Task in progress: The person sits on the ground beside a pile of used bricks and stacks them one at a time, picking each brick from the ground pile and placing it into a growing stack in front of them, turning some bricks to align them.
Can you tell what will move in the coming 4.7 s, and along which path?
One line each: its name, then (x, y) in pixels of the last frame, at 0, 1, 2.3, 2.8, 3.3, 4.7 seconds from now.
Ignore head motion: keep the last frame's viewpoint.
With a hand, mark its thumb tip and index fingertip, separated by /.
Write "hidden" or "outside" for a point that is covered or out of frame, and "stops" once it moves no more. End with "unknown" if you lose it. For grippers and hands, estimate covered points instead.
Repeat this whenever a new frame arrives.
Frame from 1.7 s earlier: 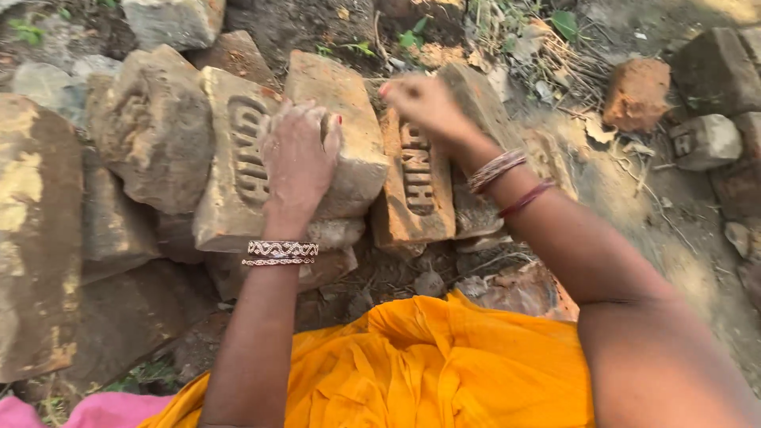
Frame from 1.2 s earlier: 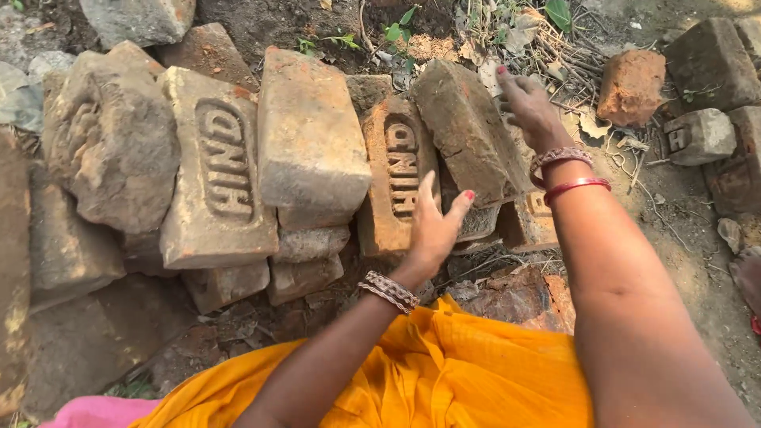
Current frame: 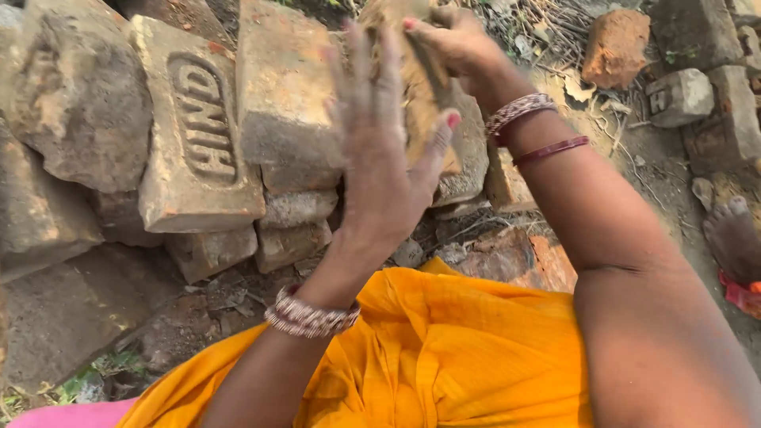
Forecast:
brown RPS brick: (414, 89) (440, 111) (412, 124) (412, 138) stops
orange-tan RPS brick: (509, 178) (509, 178) (509, 178) (514, 150) (496, 150) (531, 143)
left hand: (457, 115)/(382, 34) (453, 154)/(416, 100) (438, 152)/(415, 104) (503, 250)/(481, 242) (492, 219)/(460, 220) (502, 273)/(460, 264)
right hand: (406, 22)/(414, 20) (458, 77)/(453, 95) (440, 88)/(449, 113) (525, 135)/(527, 143) (479, 115)/(475, 121) (529, 139)/(550, 118)

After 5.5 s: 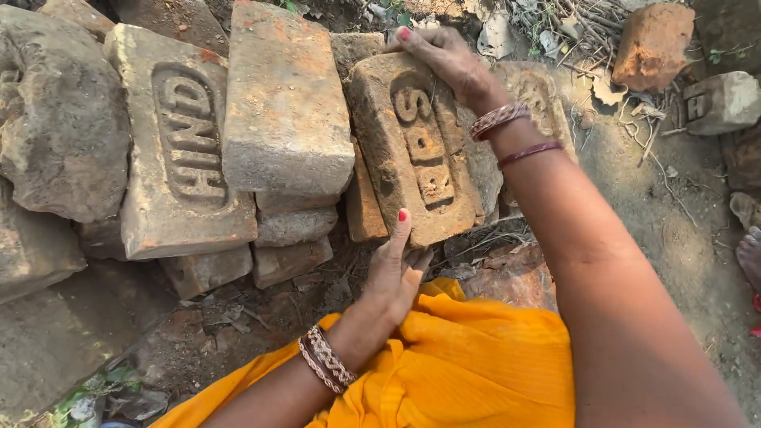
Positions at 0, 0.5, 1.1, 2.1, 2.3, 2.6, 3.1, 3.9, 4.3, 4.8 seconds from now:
brown RPS brick: (416, 145) (505, 143) (521, 116) (564, 129) stops
plain tan brick: (288, 101) (288, 101) (288, 101) (291, 119) (291, 114) (364, 92) (483, 149) (440, 170) stops
rough broken brick lump: (62, 117) (62, 117) (62, 117) (62, 117) (62, 117) (62, 117) (62, 117) (44, 138) (50, 146) (166, 75)
left hand: (401, 224)/(412, 239) (488, 205)/(507, 205) (470, 181)/(453, 139) (231, 112)/(238, 108) (250, 114)/(253, 94) (360, 114)/(327, 72) (446, 143)/(391, 97) (22, 145)/outside (56, 182)/outside (232, 124)/(145, 100)
right hand: (403, 39)/(394, 51) (491, 25)/(497, 53) (488, 51)/(508, 16) (304, 10)/(311, 31) (318, 25)/(322, 28) outside (451, 43)/(452, 24) outside/(109, 25) (14, 48)/(40, 49) outside

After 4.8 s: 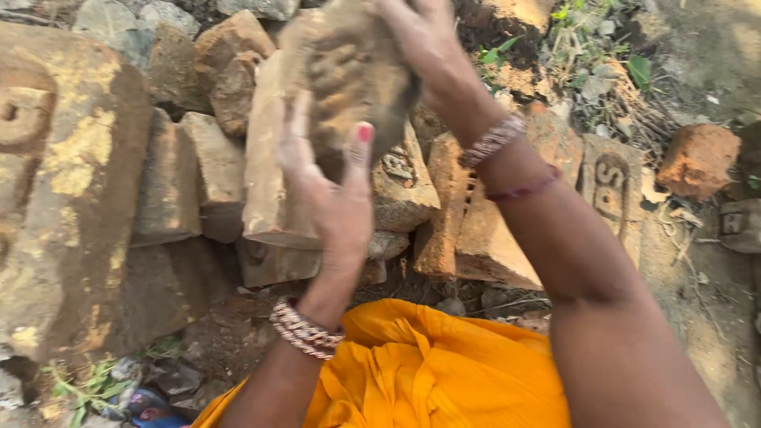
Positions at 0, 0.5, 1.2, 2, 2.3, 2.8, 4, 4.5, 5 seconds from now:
rough broken brick lump: (351, 83) (448, 134) (424, 168) stops
tan HIND brick: (276, 160) (276, 160) (267, 159) (293, 158) (286, 139) (475, 123) (544, 194) stops
yellow-stained RPS brick: (65, 190) (65, 190) (65, 190) (65, 190) (65, 190) (65, 190) (65, 190) (47, 224) (103, 217)
left hand: (366, 129)/(299, 98) (463, 188)/(451, 132) (258, 159)/(219, 139) (192, 223)/(245, 190) (179, 207)/(236, 165) (329, 190)/(406, 130) (270, 19)/(259, 2) outside (5, 143)/(40, 112)
right hand: outside (435, 111)/(442, 93) (278, 23)/(285, 32) (272, 47)/(303, 55) (300, 14)/(295, 44) (494, 1)/(483, 26) (304, 23)/outside (7, 209)/(152, 131) (92, 184)/(220, 119)

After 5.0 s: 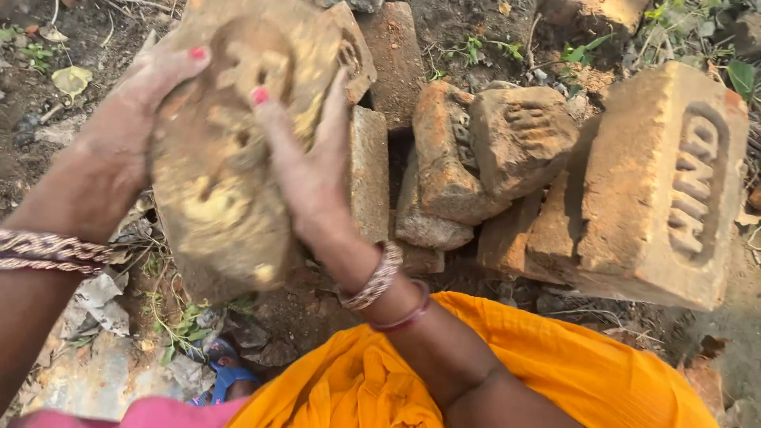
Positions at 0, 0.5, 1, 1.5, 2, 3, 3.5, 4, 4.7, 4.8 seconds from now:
yellow-stained RPS brick: (244, 143) (380, 142) (357, 192) stops
grey half brick: hidden (202, 117) (206, 144) (220, 143) (298, 66) (381, 108) stops
pale lettered half brick: (310, 115) (310, 115) (310, 115) (310, 115) (310, 115) (310, 115) (310, 115) (266, 155) (264, 162) (261, 164)
left hand: (210, 55)/(221, 44) (398, 7)/outside (153, 75)/(155, 78) (171, 103)/(183, 106) (266, 33)/(273, 31) (148, 131)/(124, 130) (143, 161)/(154, 171) (264, 90)/(245, 119) (279, 128)/(253, 116) (274, 129)/(248, 115)
right hand: (263, 95)/(346, 64) (393, 67)/(430, 58) (244, 118)/(273, 99) (224, 131)/(276, 99) (312, 47)/outside (191, 186)/(229, 138) (195, 221)/(241, 178) (277, 208)/(308, 220) (260, 203)/(305, 219) (254, 206)/(296, 217)

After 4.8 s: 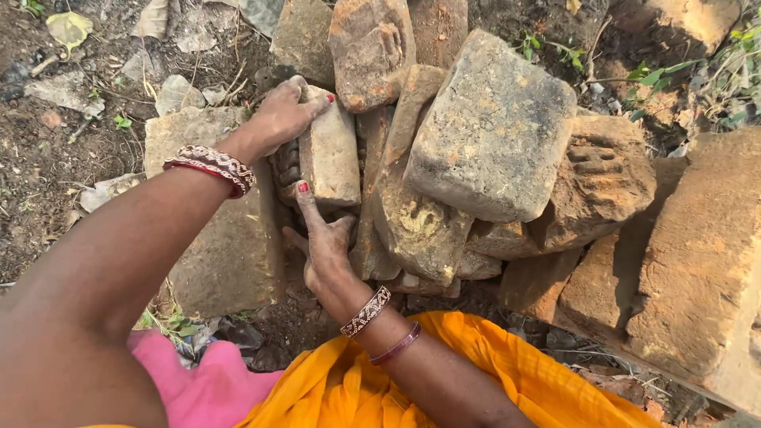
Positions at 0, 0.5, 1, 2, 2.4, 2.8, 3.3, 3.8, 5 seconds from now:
pale lettered half brick: (319, 149) (329, 159) (341, 176) (327, 180) stops
orange broken brick stamped D: (372, 50) (372, 50) (372, 50) (371, 34) (256, 46) (200, 234) (206, 220) (241, 206) (241, 206)
brown angular brick fragment: (303, 38) (303, 38) (303, 38) (303, 38) (303, 38) (303, 38) (303, 38) (303, 38) (329, 66)
left hand: (327, 99)/(297, 76) (356, 95)/(341, 91) (354, 119)/(344, 112) (390, 26)/outside outside (234, 152)/(171, 101) (243, 109)/(206, 61) outside (326, 54)/(299, 64)
right hand: (299, 192)/(335, 202) (290, 204)/(324, 201) (318, 210)/(342, 221) (350, 156)/(379, 118) (380, 94)/(376, 50) (269, 148)/(288, 126) (283, 125)/(285, 103) outside/(381, 3) (314, 27)/(348, 10)

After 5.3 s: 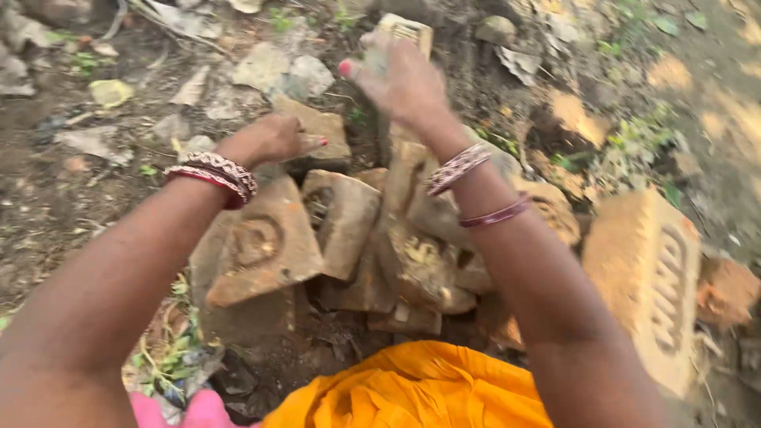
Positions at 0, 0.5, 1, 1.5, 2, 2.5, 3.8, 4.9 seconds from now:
grey half brick: (464, 196) (464, 196) (464, 196) (464, 196) (464, 196) (464, 196) (464, 196) (500, 194)
whitish HIND brick: (402, 45) (402, 45) (414, 37) (399, 43) (366, 49) (381, 78) (368, 106) (399, 119)
brown angular brick fragment: (312, 133) (312, 113) stops
left hand: (326, 140)/(297, 144) (354, 169)/(320, 175) (384, 176)/(369, 171) (349, 81)/(362, 111) (314, 27)/(357, 59) (343, 88)/(315, 52) (329, 115)/(347, 87) (480, 153)/(463, 156)
right hand: (347, 70)/(371, 43) (424, 55)/(454, 16) (413, 94)/(413, 30) (429, 97)/(428, 18) (442, 117)/outside (433, 108)/(431, 69) (409, 133)/(398, 89) (511, 149)/(507, 151)

